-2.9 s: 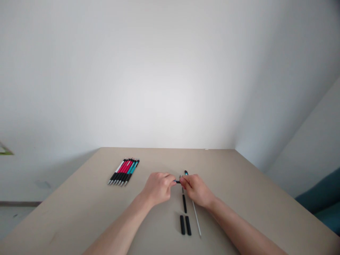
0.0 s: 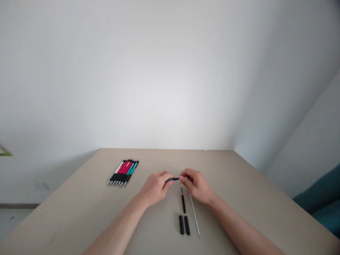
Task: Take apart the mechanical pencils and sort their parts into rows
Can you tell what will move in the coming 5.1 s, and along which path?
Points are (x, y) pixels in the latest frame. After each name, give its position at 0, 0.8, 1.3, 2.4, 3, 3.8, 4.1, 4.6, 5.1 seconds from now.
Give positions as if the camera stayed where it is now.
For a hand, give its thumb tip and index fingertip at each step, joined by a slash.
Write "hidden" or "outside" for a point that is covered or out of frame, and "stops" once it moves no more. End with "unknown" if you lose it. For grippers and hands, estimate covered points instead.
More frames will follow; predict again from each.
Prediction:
slim black front tube: (176, 179) (176, 178) (177, 177) (179, 176) (178, 179) (177, 184) (176, 181) (178, 190) (177, 196)
small metal spring: hidden hidden hidden (173, 175) (174, 179) (171, 176) (166, 172) (167, 174) (175, 187)
left hand: (172, 181)/(175, 182) (169, 180)/(171, 188) (171, 181)/(176, 177) (169, 177)/(171, 181) (172, 180)/(170, 188) (172, 179)/(174, 180) (165, 176)/(170, 173) (167, 176)/(169, 180) (175, 189)/(166, 198)
right hand: (180, 177)/(180, 182) (181, 177)/(181, 180) (184, 177)/(182, 177) (184, 175)/(182, 175) (182, 175)/(178, 175) (180, 189)/(177, 178) (179, 186)/(175, 169) (182, 184)/(182, 184) (182, 189)/(179, 192)

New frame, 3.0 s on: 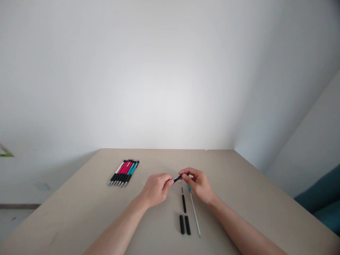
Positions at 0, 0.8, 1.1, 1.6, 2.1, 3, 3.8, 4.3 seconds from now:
slim black front tube: (178, 178) (177, 184) (176, 180) (179, 189) (178, 197) (178, 204) stops
small metal spring: (174, 178) (172, 176) (166, 172) (168, 174) (175, 187) (178, 196) hidden hidden
left hand: (172, 180)/(170, 188) (172, 179)/(174, 180) (165, 176)/(171, 173) (167, 175)/(169, 180) (175, 188)/(167, 197) (175, 201)/(175, 204) (173, 188)/(176, 194) (169, 183)/(171, 188)
right hand: (182, 175)/(178, 175) (180, 188)/(177, 178) (179, 186)/(175, 169) (182, 184)/(182, 184) (182, 189)/(179, 191) (181, 193)/(175, 195) (176, 189)/(178, 194) (183, 182)/(178, 184)

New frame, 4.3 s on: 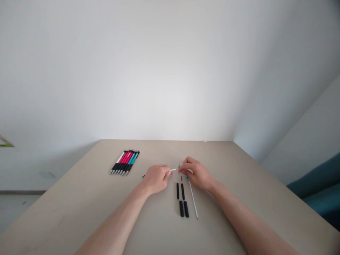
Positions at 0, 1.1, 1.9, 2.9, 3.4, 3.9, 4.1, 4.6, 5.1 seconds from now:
thin white refill tube: (173, 170) (170, 166) (169, 164) (175, 168) (183, 170) (202, 190) (199, 193) stops
right hand: (183, 171)/(178, 172) (182, 174)/(175, 175) (186, 177)/(178, 174) (179, 172)/(178, 170) (197, 175)/(196, 178) (209, 210)/(212, 220) (205, 210)/(207, 218) (203, 211)/(205, 220) (207, 205)/(208, 217)

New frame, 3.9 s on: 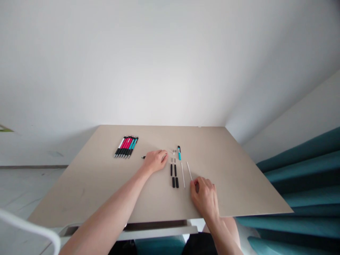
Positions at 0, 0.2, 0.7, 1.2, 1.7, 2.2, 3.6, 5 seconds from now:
teal pencil barrel with black clip: (144, 157) (144, 158) (144, 158) (143, 157) (168, 180) (169, 155) (189, 145) (183, 150)
left hand: (167, 156)/(167, 155) (166, 156)/(167, 155) (163, 157)/(167, 155) (161, 156)/(165, 156) (156, 171)/(155, 166) (164, 159)/(165, 158) (171, 154)/(173, 154) (171, 154)/(173, 154)
right hand: (194, 183)/(195, 189) (191, 183)/(192, 188) (190, 184)/(190, 189) (192, 181)/(192, 187) (173, 182)/(170, 180) (173, 155)/(171, 154) (194, 144)/(193, 145) (185, 149)/(184, 150)

